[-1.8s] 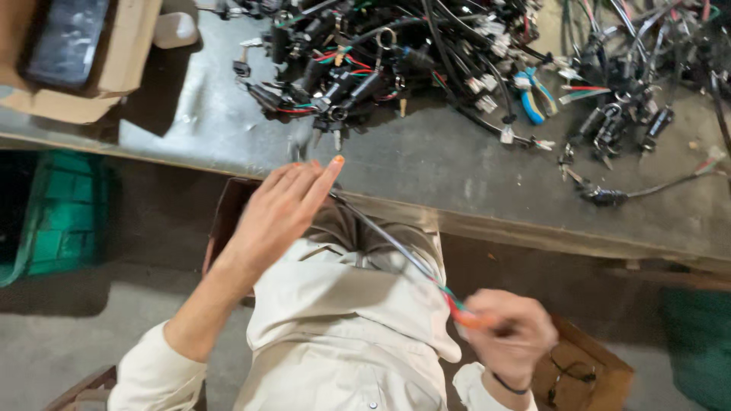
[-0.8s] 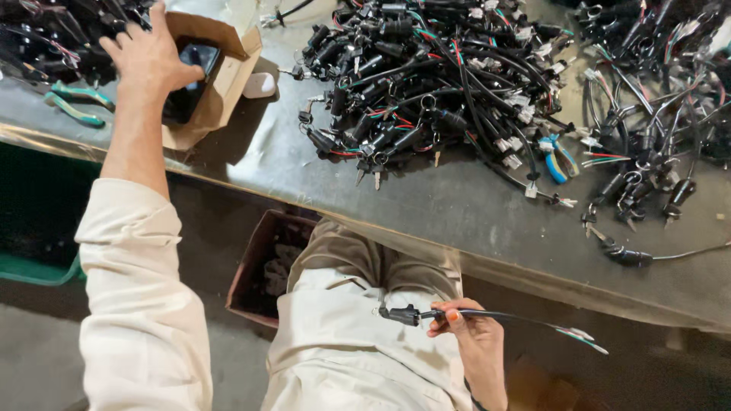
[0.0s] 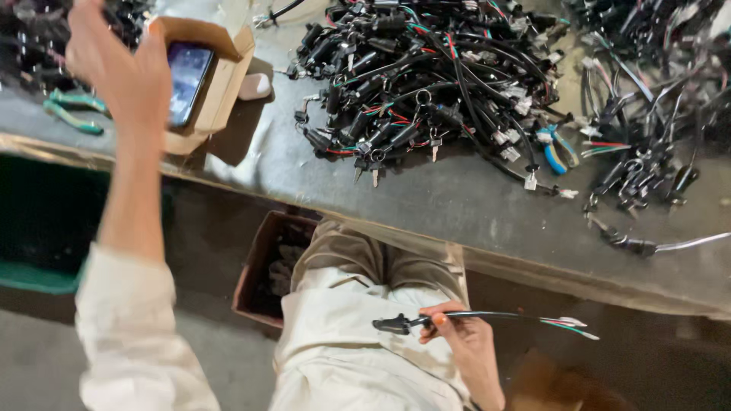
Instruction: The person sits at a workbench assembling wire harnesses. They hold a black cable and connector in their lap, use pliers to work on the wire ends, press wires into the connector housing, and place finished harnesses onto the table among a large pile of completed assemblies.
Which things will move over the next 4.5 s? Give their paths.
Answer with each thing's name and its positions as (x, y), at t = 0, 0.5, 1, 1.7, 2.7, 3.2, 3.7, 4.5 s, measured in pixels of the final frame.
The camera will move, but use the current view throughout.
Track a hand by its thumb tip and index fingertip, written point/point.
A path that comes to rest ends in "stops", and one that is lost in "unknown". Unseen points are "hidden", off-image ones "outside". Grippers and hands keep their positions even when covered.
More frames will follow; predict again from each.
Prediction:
black ignition switch wire harness: (445, 316) (467, 320) (469, 309) (439, 342) (451, 299) (418, 245) (437, 261) (417, 260)
blue and yellow pliers: (553, 144) (553, 144) (553, 144) (553, 144) (553, 144) (564, 183) (428, 319) (417, 309)
left hand: (178, 46)/(126, 4) (417, 324)/(420, 295) (419, 331)/(430, 319) (406, 333)/(403, 316) (401, 317)/(409, 279) (389, 289)/(378, 264) (399, 291)/(396, 271) (392, 300)/(383, 278)
right hand: (438, 314)/(429, 314) (439, 322)/(444, 309) (451, 307)/(453, 306) (423, 339)/(421, 325) (422, 309)/(419, 296) (560, 199)/(576, 198) (428, 352)/(428, 325) (416, 322)/(417, 301)

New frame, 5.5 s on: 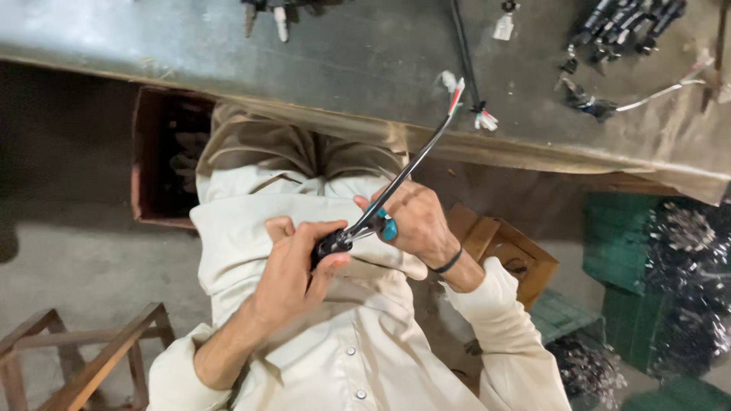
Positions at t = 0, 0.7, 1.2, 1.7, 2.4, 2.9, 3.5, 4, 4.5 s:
blue and yellow pliers: (380, 224) (409, 57) (443, 24) (444, 32) (457, 33) stops
black ignition switch wire harness: hidden hidden hidden hidden (355, 151) (284, 117) (297, 116) (395, 193) (414, 200)
left hand: (346, 257)/(337, 225) (553, 89)/outside outside outside (276, 149)/(306, 130) (325, 185)/(335, 174) (341, 184)/(361, 171) (328, 176)/(327, 149) (323, 225)/(336, 222)
right hand: (361, 207)/(371, 209) (402, 75)/(423, 29) (432, 61)/(425, 17) (425, 59)/(446, 25) (450, 174)/(441, 158) (346, 230)/(361, 229) (387, 238)/(398, 241) (455, 234)/(456, 222) (362, 217)/(357, 204)

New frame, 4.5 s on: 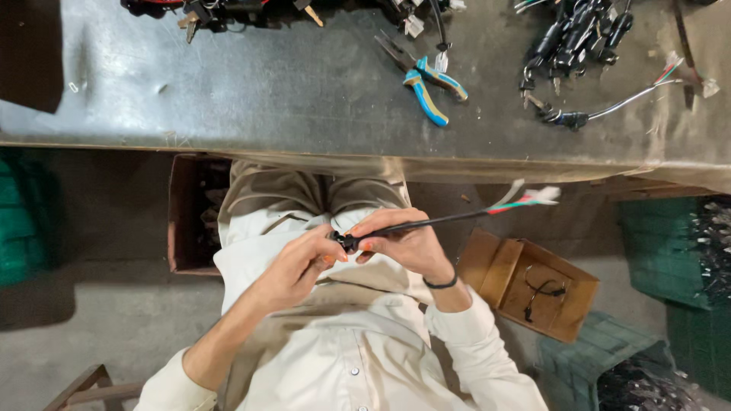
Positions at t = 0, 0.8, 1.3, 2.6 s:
black ignition switch wire harness: (411, 225) (417, 277) (423, 260) (391, 183)
left hand: (331, 257)/(342, 254) (346, 258)/(338, 240) (350, 262)/(343, 245) (339, 224)/(328, 185)
right hand: (363, 246)/(357, 234) (360, 268)/(355, 251) (372, 269)/(365, 254) (388, 186)/(394, 169)

